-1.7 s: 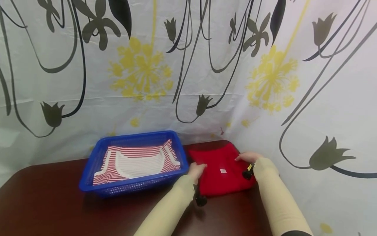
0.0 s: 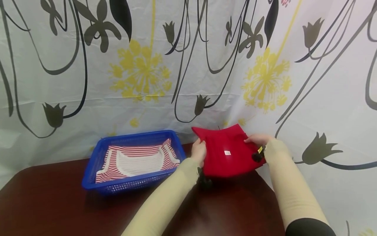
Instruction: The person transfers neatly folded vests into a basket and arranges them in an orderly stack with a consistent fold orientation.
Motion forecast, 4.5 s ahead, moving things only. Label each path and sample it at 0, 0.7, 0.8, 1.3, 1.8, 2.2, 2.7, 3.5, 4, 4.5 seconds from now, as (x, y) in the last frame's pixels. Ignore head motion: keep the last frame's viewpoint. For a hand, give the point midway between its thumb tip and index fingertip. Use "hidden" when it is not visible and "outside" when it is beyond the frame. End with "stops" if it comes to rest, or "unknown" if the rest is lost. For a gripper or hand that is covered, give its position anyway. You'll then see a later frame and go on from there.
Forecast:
folded red vest: (227, 152) (224, 150) (223, 150) (221, 149) (214, 144) (208, 143) (200, 141) (189, 141) (182, 141) (172, 143)
left hand: (207, 138) (204, 135) (204, 135) (201, 135) (192, 132) (186, 131) (177, 128) (167, 128) (159, 127) (149, 128)
right hand: (247, 143) (245, 139) (244, 139) (243, 138) (238, 134) (232, 131) (226, 130) (215, 130) (208, 130) (198, 131)

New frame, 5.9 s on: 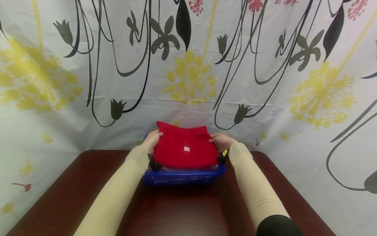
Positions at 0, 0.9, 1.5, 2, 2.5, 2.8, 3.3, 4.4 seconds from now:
folded red vest: (185, 147) (183, 152) (183, 155) stops
left hand: (166, 131) (165, 138) (165, 141) (165, 147) (164, 150) (164, 151) (162, 150) (166, 141)
right hand: (211, 138) (208, 143) (209, 147) (208, 152) (206, 154) (206, 154) (207, 155) (205, 147)

